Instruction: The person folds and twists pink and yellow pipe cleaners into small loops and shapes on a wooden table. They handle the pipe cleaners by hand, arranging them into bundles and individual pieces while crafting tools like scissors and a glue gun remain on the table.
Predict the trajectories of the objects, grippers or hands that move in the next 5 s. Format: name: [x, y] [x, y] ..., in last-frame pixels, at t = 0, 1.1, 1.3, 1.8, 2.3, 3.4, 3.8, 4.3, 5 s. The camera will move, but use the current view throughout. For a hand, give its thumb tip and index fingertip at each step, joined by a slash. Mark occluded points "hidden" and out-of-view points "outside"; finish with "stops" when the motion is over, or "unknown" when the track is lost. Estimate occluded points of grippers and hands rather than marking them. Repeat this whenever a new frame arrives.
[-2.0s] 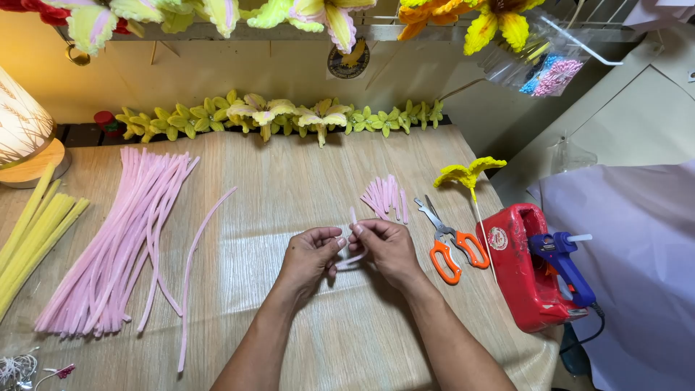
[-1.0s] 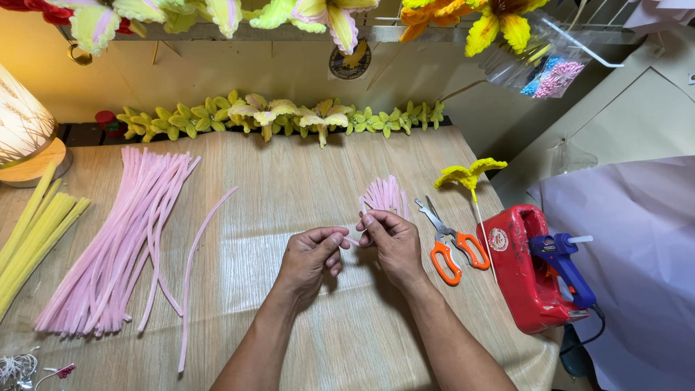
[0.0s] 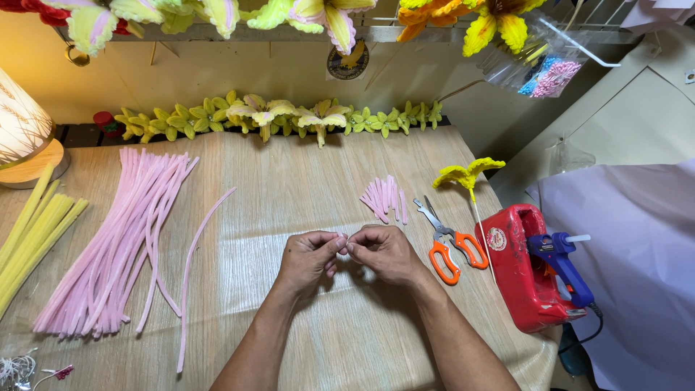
short pink pipe cleaner: [345, 241] [350, 257] [354, 258] [346, 242] [337, 231] [335, 231] [400, 205] stops
bundle of long pink pipe cleaners: [121, 242] [121, 242] [121, 242] [121, 242] [121, 242] [121, 242] [121, 242] [121, 242] [129, 229]
left hand: [345, 238]/[345, 238] [344, 239]/[347, 238] [344, 240]/[346, 238] [339, 237]/[342, 236] [315, 224]/[319, 226] [316, 225]/[319, 226] [315, 223]/[316, 220] [314, 225]/[316, 220] [143, 224]/[114, 226]
right hand: [346, 249]/[342, 251] [346, 249]/[349, 249] [347, 241]/[347, 244] [348, 241]/[351, 242] [342, 243]/[344, 223] [353, 240]/[350, 242] [399, 210]/[402, 211] [345, 232]/[346, 235] [342, 239]/[344, 241]

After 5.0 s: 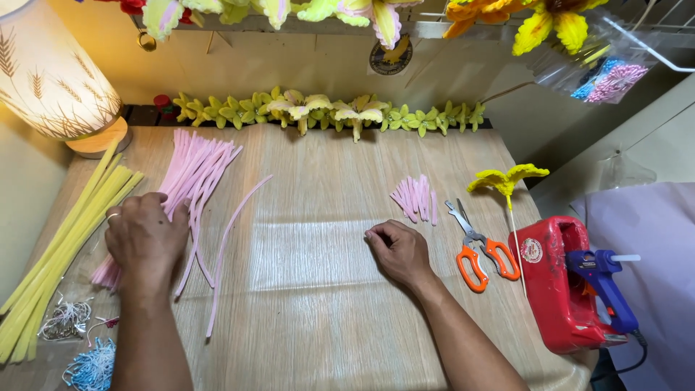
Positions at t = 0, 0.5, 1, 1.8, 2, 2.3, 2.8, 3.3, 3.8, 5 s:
bundle of yellow pipe cleaners: [60, 252] [60, 252] [54, 247] [345, 250] [346, 251] [341, 248] [341, 247] [341, 250] stops
smaller bundle of yellow pipe cleaners: hidden hidden hidden hidden hidden [361, 228] [370, 242] stops
left hand: [186, 201]/[161, 201] [141, 193]/[123, 188] [85, 225]/[78, 212] [363, 215]/[356, 211] [365, 212]/[361, 212] [354, 203]/[354, 205] [358, 205]/[354, 205] [360, 205]/[359, 209] [370, 206]/[369, 221] [354, 207]/[352, 208]
right hand: [368, 234]/[369, 237] [368, 235]/[369, 238] [368, 234]/[369, 237] [364, 196]/[355, 202] [358, 197]/[354, 200] [370, 193]/[368, 192] [375, 194]/[375, 193] [372, 195]/[369, 198] [364, 197]/[364, 201] [379, 194]/[377, 200]

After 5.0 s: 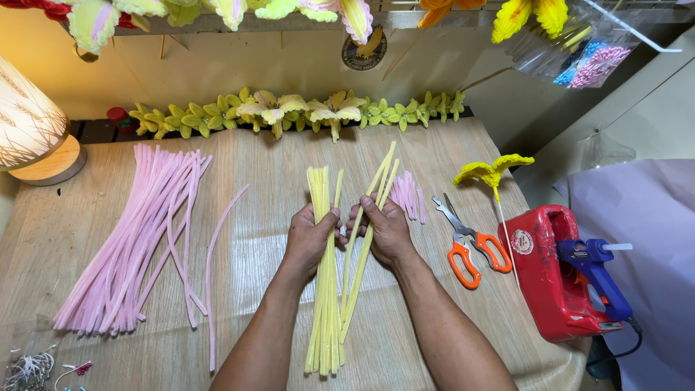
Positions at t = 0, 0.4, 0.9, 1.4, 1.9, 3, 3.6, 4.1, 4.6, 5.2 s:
left hand: [339, 213]/[337, 215] [355, 217]/[352, 219] [343, 212]/[344, 209] [360, 222]/[360, 214] [355, 219]/[351, 214] [353, 217]/[348, 214] [350, 217]/[346, 214] [349, 213]/[347, 217] [349, 214]/[349, 217] [336, 209]/[335, 211]
right hand: [364, 196]/[363, 203] [350, 200]/[349, 204] [354, 200]/[355, 202] [349, 207]/[354, 209] [347, 204]/[354, 209] [350, 201]/[355, 207] [353, 199]/[354, 199] [347, 205]/[353, 208] [347, 206]/[352, 210] [356, 199]/[352, 207]

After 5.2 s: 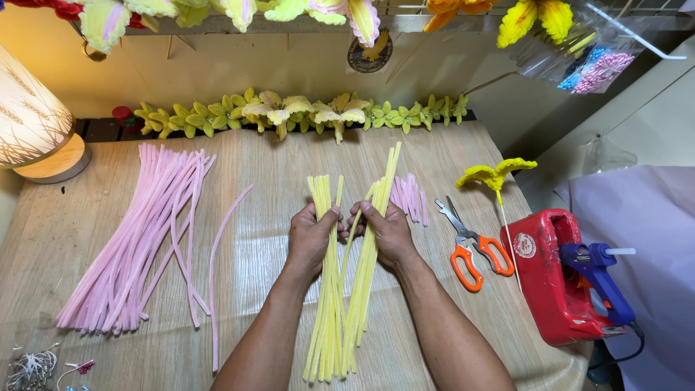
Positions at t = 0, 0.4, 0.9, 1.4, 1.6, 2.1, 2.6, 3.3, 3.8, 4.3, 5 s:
long pink pipe cleaner: [213, 268] [213, 268] [213, 268] [203, 277] [196, 280] stops
bundle of yellow pipe cleaners: [329, 277] [328, 283] [322, 282] [107, 269] [45, 287] [42, 298] [287, 290] [334, 292] [332, 295] [69, 285] [45, 322]
smaller bundle of yellow pipe cleaners: [367, 261] [368, 264] [371, 262] [371, 264] [372, 263] [373, 264] [375, 269] [373, 270] [372, 270] [368, 268] [353, 270]
left hand: [339, 210]/[338, 212] [353, 214]/[352, 222] [330, 207]/[332, 218] [117, 201]/[105, 217] [35, 228]/[7, 233] [38, 262]/[27, 260] [321, 226]/[321, 222] [356, 223]/[356, 226] [347, 221]/[347, 225] [35, 212]/[29, 224] [386, 254]/[378, 252]
right hand: [359, 201]/[354, 208] [353, 203]/[355, 207] [373, 195]/[368, 200] [370, 197]/[363, 196] [369, 197]/[363, 197] [368, 199]/[366, 205] [385, 193]/[367, 201] [356, 207]/[359, 212] [359, 207]/[364, 219] [376, 202]/[369, 195] [378, 194]/[369, 199]

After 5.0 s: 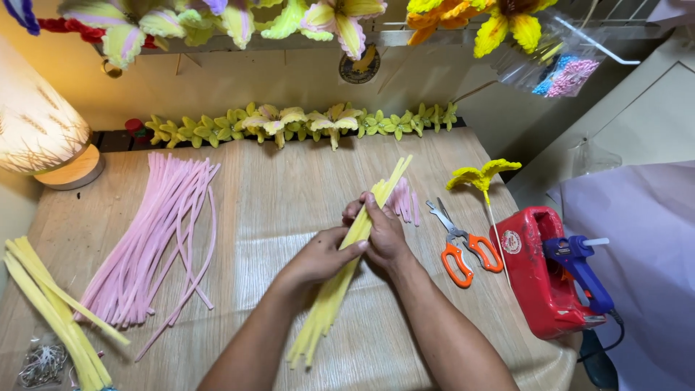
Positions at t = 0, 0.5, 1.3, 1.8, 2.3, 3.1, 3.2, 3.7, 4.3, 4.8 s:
smaller bundle of yellow pipe cleaners: [345, 264] [343, 264] [349, 260] [349, 262] [348, 261] [330, 279] [333, 270] [387, 300] [365, 299] [365, 299]
yellow pipe cleaner: hidden hidden hidden hidden hidden [329, 278] [324, 279] [310, 261] [327, 249] [360, 226]
left hand: [375, 246]/[369, 246] [357, 225]/[358, 231] [353, 221]/[358, 232] [361, 226]/[364, 240] [360, 222]/[365, 241] [350, 225]/[364, 228] [342, 221]/[358, 220] [271, 202]/[281, 195] [252, 209]/[259, 196] [284, 204]/[286, 199]
right hand: [369, 193]/[361, 198] [369, 204]/[359, 199] [369, 208]/[371, 209] [362, 209]/[364, 206] [358, 212]/[359, 214] [352, 207]/[349, 218] [365, 201]/[355, 208] [354, 269]/[370, 239] [351, 266]/[339, 268] [426, 212]/[426, 212]

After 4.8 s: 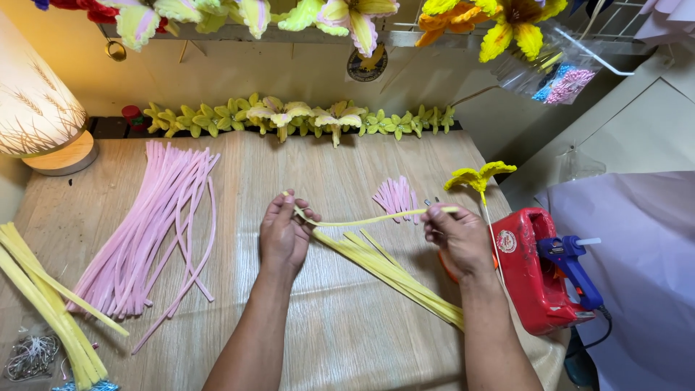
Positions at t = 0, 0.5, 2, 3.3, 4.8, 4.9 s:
yellow pipe cleaner: [364, 222] [351, 243] [330, 213] [330, 207] [292, 175] [292, 175]
left hand: [288, 197]/[290, 193] [347, 218]/[351, 214] [297, 197]/[297, 198] [287, 192]/[287, 193] [336, 212]/[339, 208] [313, 203]/[317, 198]
right hand: [430, 209]/[430, 209] [358, 230]/[357, 224] [359, 236]/[357, 221] [364, 238]/[367, 226] [362, 233]/[357, 232] [363, 236]/[358, 236]

